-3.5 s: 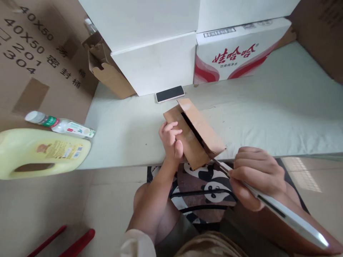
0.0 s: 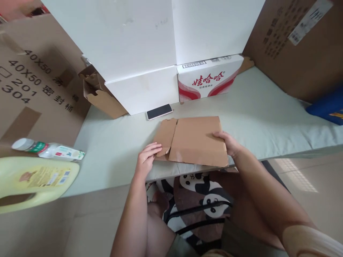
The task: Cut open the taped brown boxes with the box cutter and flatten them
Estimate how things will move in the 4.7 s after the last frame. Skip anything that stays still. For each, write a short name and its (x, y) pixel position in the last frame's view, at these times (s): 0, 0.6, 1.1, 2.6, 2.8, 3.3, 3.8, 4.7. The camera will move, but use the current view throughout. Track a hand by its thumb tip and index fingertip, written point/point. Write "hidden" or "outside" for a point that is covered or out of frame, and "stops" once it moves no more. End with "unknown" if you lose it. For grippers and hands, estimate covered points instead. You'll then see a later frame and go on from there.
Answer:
small brown cardboard box: (192, 141) (275, 63) (247, 64) stops
small brown cardboard box: (105, 99) (105, 99) (105, 99) (181, 141) (183, 142) (176, 144) (174, 146) (176, 148)
left hand: (157, 152)/(162, 148) (160, 152)/(163, 150) (148, 162)/(152, 161) (128, 156)/(134, 139) (143, 152)/(151, 141) (150, 138)/(148, 132) (142, 143)/(140, 138) (146, 141)/(151, 139)
right hand: (213, 130)/(206, 136) (265, 104)/(267, 103) (180, 142)/(185, 140) (192, 141)/(194, 126) (195, 139)/(197, 129) (205, 137)/(199, 137) (203, 139)/(197, 131) (206, 144)/(200, 142)

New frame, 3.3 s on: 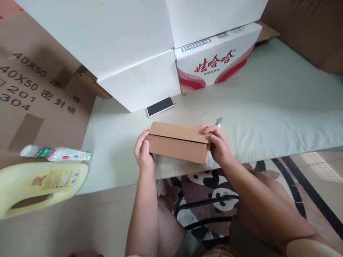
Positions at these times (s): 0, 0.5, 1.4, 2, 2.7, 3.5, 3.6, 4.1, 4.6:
left hand: (147, 140)/(146, 132) (140, 146)/(138, 139) (144, 143)/(149, 140) stops
right hand: (210, 135)/(203, 135) (208, 138)/(201, 128) (211, 143)/(204, 142) stops

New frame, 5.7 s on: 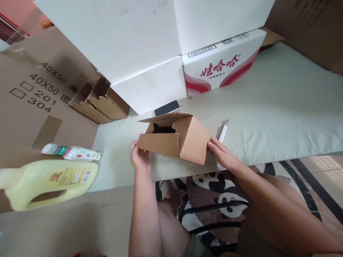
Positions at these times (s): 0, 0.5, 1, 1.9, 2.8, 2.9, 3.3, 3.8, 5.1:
small brown cardboard box: (176, 138) (177, 142) (179, 129) (187, 133) (189, 133) (187, 132) (186, 132) (189, 132) (183, 121)
white box cutter: (223, 133) (223, 133) (223, 133) (223, 133) (234, 139) (223, 146) (206, 149) (227, 161) (216, 118)
left hand: (140, 143)/(141, 140) (138, 147)/(136, 137) (150, 140)/(163, 140) (175, 153)/(180, 140) (180, 154)/(186, 142) (184, 155)/(187, 141) (183, 155)/(187, 141) (181, 153)/(185, 140) (169, 138)/(169, 137)
right hand: (206, 141)/(200, 144) (210, 141)/(200, 138) (210, 153)/(203, 132) (206, 151)/(194, 144) (220, 134)/(218, 136) (206, 140)/(204, 139) (197, 146)/(189, 140) (212, 151)/(204, 157) unknown

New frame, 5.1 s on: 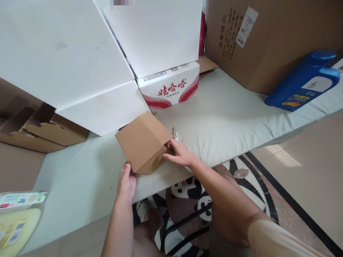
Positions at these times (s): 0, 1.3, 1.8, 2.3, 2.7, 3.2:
small brown cardboard box: (145, 142) (155, 145) (147, 138) (157, 125) (122, 145) (160, 158)
white box cutter: (175, 135) hidden hidden hidden (179, 145) (220, 140)
left hand: (128, 163)/(132, 160) (149, 179)/(135, 156) (134, 168)/(132, 156) (139, 185)/(132, 180) (108, 178)/(107, 168) (155, 194)/(154, 196)

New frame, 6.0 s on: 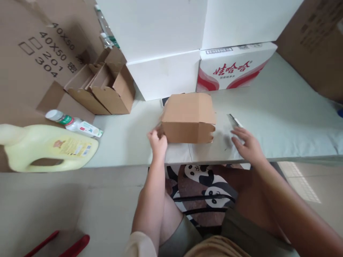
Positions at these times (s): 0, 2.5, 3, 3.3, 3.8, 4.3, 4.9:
small brown cardboard box: (114, 87) (114, 87) (114, 87) (114, 87) (114, 87) (123, 91) (203, 133)
white box cutter: (236, 124) (236, 124) (236, 124) (233, 129) (141, 105) (121, 95) (220, 129)
left hand: (164, 135)/(161, 129) (148, 125)/(166, 125) (147, 122)/(161, 126) (132, 134)/(144, 135) (121, 136)/(130, 136) (127, 132)/(134, 133) (166, 137)/(176, 130)

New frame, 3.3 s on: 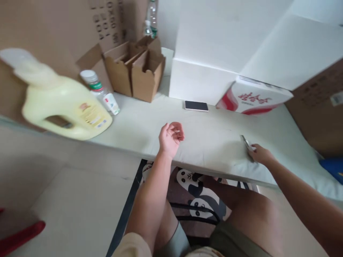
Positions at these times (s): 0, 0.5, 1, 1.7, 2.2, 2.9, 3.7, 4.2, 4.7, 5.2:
small brown cardboard box: (148, 71) (148, 71) (155, 79) (226, 142) (210, 143) (202, 129) (216, 133) (214, 139) (211, 142) (211, 142)
white box cutter: (248, 147) (183, 97) (163, 82) (255, 142) (273, 141) (256, 149) (314, 151) (288, 152) (280, 143) (266, 142)
left hand: (169, 121)/(178, 126) (156, 119)/(164, 122) (159, 118)/(166, 121) (206, 134)/(209, 131) (202, 127)/(194, 115) (185, 119)/(186, 119) (206, 135)/(202, 133) (218, 136)/(217, 128) (215, 138)/(219, 132) (214, 139)/(219, 132)
right hand: (243, 146)/(247, 145) (179, 106)/(180, 103) (167, 86)/(170, 88) (238, 142)/(236, 138) (243, 142)/(241, 142) (236, 146)/(226, 138) (263, 153)/(253, 138) (248, 156)/(243, 148) (265, 141)/(258, 143) (254, 142)/(248, 138)

